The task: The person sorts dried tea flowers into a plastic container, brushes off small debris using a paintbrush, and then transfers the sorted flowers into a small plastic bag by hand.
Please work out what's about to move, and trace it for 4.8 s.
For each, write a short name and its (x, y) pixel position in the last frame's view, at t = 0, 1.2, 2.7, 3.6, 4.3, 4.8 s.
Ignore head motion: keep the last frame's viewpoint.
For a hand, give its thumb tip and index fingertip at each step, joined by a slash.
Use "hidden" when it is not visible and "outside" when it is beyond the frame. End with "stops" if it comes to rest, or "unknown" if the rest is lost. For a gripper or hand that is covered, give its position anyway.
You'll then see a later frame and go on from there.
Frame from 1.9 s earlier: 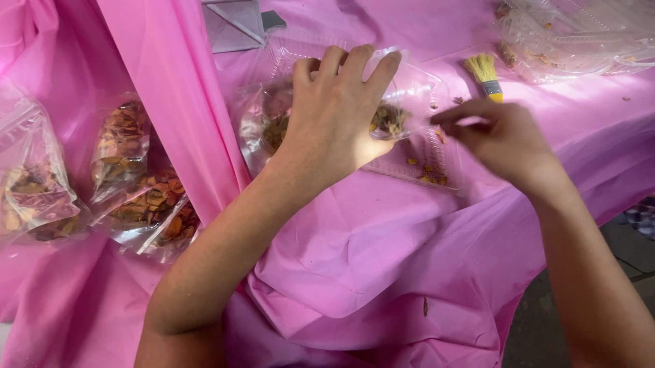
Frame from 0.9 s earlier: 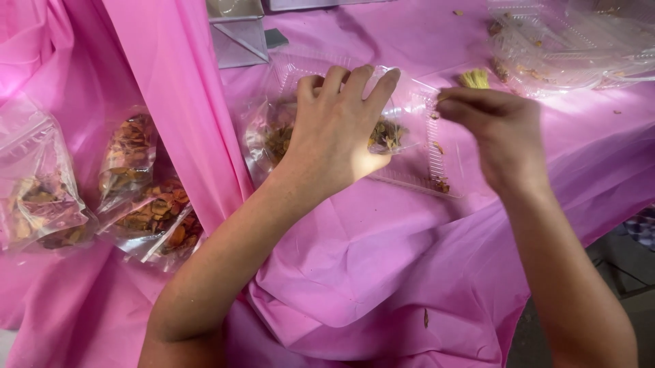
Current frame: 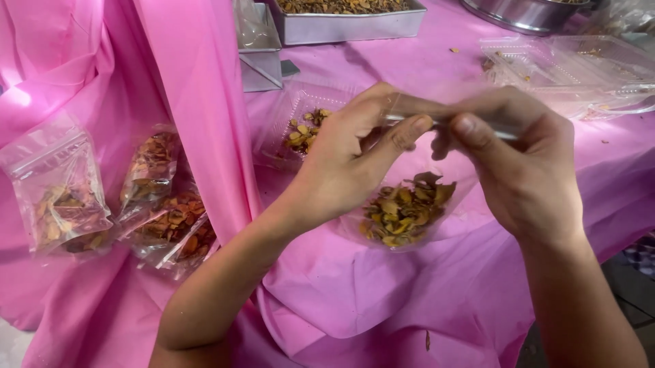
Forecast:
clear zip bag of yellow-brown dried pieces: (414, 179) (405, 180) (186, 194) stops
yellow-handled paintbrush: (477, 140) (477, 140) (477, 140) (481, 143) (446, 154) (481, 150)
broad brown-edged dried piece: hidden hidden hidden (340, 132) (377, 120) (384, 109)
left hand: (426, 124)/(445, 109) (425, 133)/(418, 122) unknown
right hand: (460, 133)/(449, 112) (488, 160)/(484, 152) (450, 221)/(437, 182) (497, 180)/(502, 170) (499, 193)/(494, 172) (513, 198)/(505, 180)

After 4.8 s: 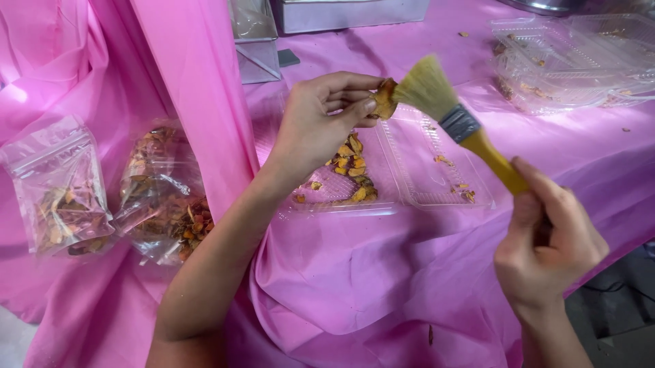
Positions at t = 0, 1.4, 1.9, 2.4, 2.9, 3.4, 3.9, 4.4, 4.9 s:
yellow-handled paintbrush: (478, 143) (475, 170) (492, 149) (518, 166) (523, 177) (527, 173) (540, 190) (555, 207) (540, 208)
broad brown-edged dried piece: (385, 99) (394, 106) (408, 90) (412, 88) (464, 163) (488, 191) (488, 191) (520, 151) (434, 179)
left hand: (374, 104)/(383, 81) (382, 102)/(399, 95) (393, 105)/(406, 87) (398, 105)/(411, 85) (370, 131)/(391, 128) (264, 147)/(318, 142) (282, 130)/(314, 133) (280, 129)/(290, 133) (289, 109)/(311, 117)
right hand: (515, 193)/(507, 174) (540, 210)/(532, 185) (546, 205)/(540, 181) (588, 217)/(567, 197) (590, 224)/(571, 206) (601, 210)/(598, 209) unknown

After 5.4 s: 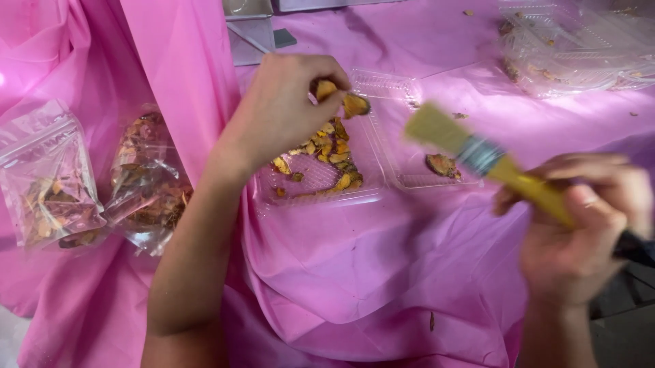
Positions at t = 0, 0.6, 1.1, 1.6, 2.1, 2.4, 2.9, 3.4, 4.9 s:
yellow-handled paintbrush: (507, 174) (485, 175) (522, 163) (543, 192) (512, 188) (453, 215) (502, 202) (499, 211) (474, 165)
irregular dark-tipped orange dried piece: (355, 105) (394, 118) (409, 130) (404, 133) (423, 157) stops
round orange dried slice: (324, 90) (361, 111) (364, 112) (365, 121) (393, 138) (404, 139) (413, 115) (432, 134) hidden
left hand: (334, 94)/(349, 99) (378, 116)/(394, 115) (391, 116)/(399, 115) (384, 127)/(390, 125) (369, 138)/(415, 108) (365, 141)/(421, 112) (398, 125)/(421, 100) (418, 145)/(435, 117) (379, 115)/(372, 111)
right hand: (575, 190)/(556, 176) (537, 194)/(497, 198) (588, 193)/(538, 183) (617, 208)/(572, 207) (575, 214)/(542, 204) (562, 238)/(498, 213) (585, 226)/(547, 215) (589, 221)/(542, 218) (532, 186)/(502, 177)

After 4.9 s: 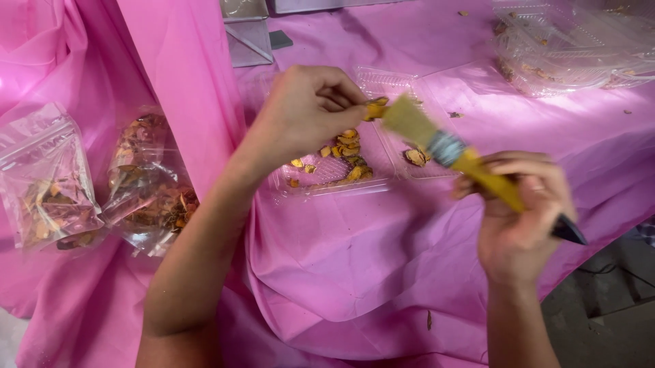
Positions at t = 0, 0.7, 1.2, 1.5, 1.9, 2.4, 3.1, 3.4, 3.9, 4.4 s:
yellow-handled paintbrush: (469, 164) (471, 180) (552, 164) (568, 170) (491, 162) (473, 144) (550, 178) (555, 177) (450, 147) (439, 156)
small yellow dried piece: (376, 108) (380, 121) (404, 116) (415, 145) (415, 145) (415, 145) (415, 145) (415, 145) hidden hidden
small yellow-brown dried piece: hidden hidden hidden (339, 127) (349, 109) (382, 119) (419, 130) hidden hidden hidden
small oval orange dried slice: hidden hidden hidden hidden hidden hidden hidden (327, 127) (364, 109) (370, 106)
left hand: (375, 114)/(367, 111) (384, 123)/(392, 117) (403, 95)/(399, 94) (336, 135)/(344, 131) (347, 105)/(353, 108) (370, 118)/(378, 119) (409, 103)/(412, 104) (304, 131)/(333, 127) (359, 110)/(365, 105) (367, 110)/(368, 107)
right hand: (527, 183)/(497, 175) (563, 181)/(514, 184) (619, 178)/(586, 175) (630, 187)/(596, 180) (547, 176)/(515, 169) (522, 165)/(491, 166) (619, 186)/(580, 188) (622, 185)/(584, 185) (505, 159)/(475, 154) (507, 155)/(474, 160)

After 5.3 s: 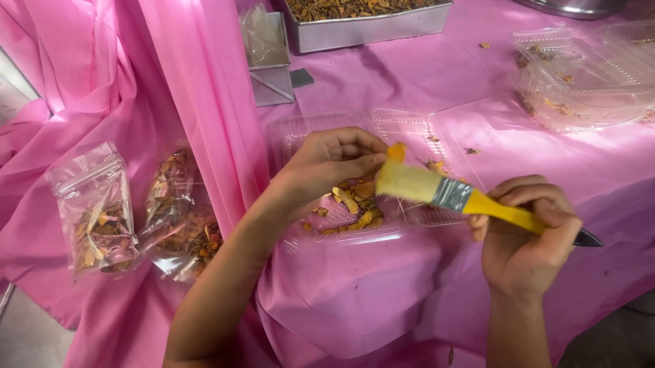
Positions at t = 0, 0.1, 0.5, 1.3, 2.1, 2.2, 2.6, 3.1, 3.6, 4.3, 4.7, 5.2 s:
yellow-handled paintbrush: (479, 203) (480, 204) (568, 233) (475, 210) (475, 211) (502, 196) (477, 230) (465, 246) (461, 238) (487, 236) (557, 260) (543, 241)
small oval orange dried slice: (395, 153) (391, 146) (437, 176) hidden hidden hidden hidden hidden hidden hidden hidden hidden
flat yellow-orange dried piece: hidden hidden hidden (383, 167) (388, 164) (393, 169) (393, 187) (395, 177) (404, 180) (406, 193) (441, 172) hidden
left hand: (381, 162)/(387, 154) (381, 162)/(386, 152) (425, 166)/(427, 151) (379, 168)/(380, 172) (378, 164)/(385, 169) (381, 164)/(388, 169) (387, 173)/(395, 179) (391, 170)/(395, 174) (397, 174)/(401, 175) (398, 180)/(404, 184) (438, 163)/(429, 174) (364, 196)/(368, 197)
right hand: (532, 209)/(501, 214) (547, 211)/(515, 210) (632, 254)/(601, 247) (528, 232)/(498, 228) (537, 224)/(509, 220) (548, 223)/(524, 217) (536, 226)/(504, 233) (522, 239)/(490, 247) (524, 247)/(489, 249) (552, 244)/(523, 245) (621, 270)/(587, 270) (604, 255)/(570, 255)

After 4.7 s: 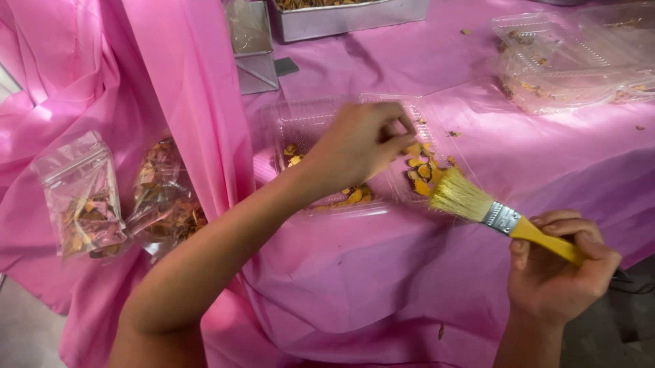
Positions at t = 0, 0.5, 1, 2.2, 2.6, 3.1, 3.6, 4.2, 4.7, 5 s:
yellow-handled paintbrush: (525, 230) (513, 214) (474, 209) (439, 210) (473, 197) (458, 201) (585, 236) (514, 223) (446, 215) (454, 204)
large orange dried piece: hidden hidden (351, 174) (369, 156) (367, 162) (373, 168) (429, 162) hidden hidden hidden
thin pale yellow dried piece: hidden hidden hidden hidden hidden hidden hidden (341, 201) (371, 155) (375, 152)
left hand: (410, 141)/(402, 152) (343, 177)/(347, 178) (352, 175)/(355, 178) (364, 151)/(368, 155) (366, 148)/(371, 153) (371, 156)/(374, 156) (422, 148)/(422, 154) (336, 183)/(333, 197) (361, 161)/(363, 167) (357, 163)/(364, 169)
right hand: (582, 236)/(552, 237) (568, 223)/(537, 225) (530, 213)/(497, 216) (498, 224)/(462, 222) (527, 220)/(493, 217) (507, 214)/(475, 219) (640, 252)/(613, 250) (579, 236)/(547, 233) (501, 220)/(471, 221) (504, 219)/(473, 219)

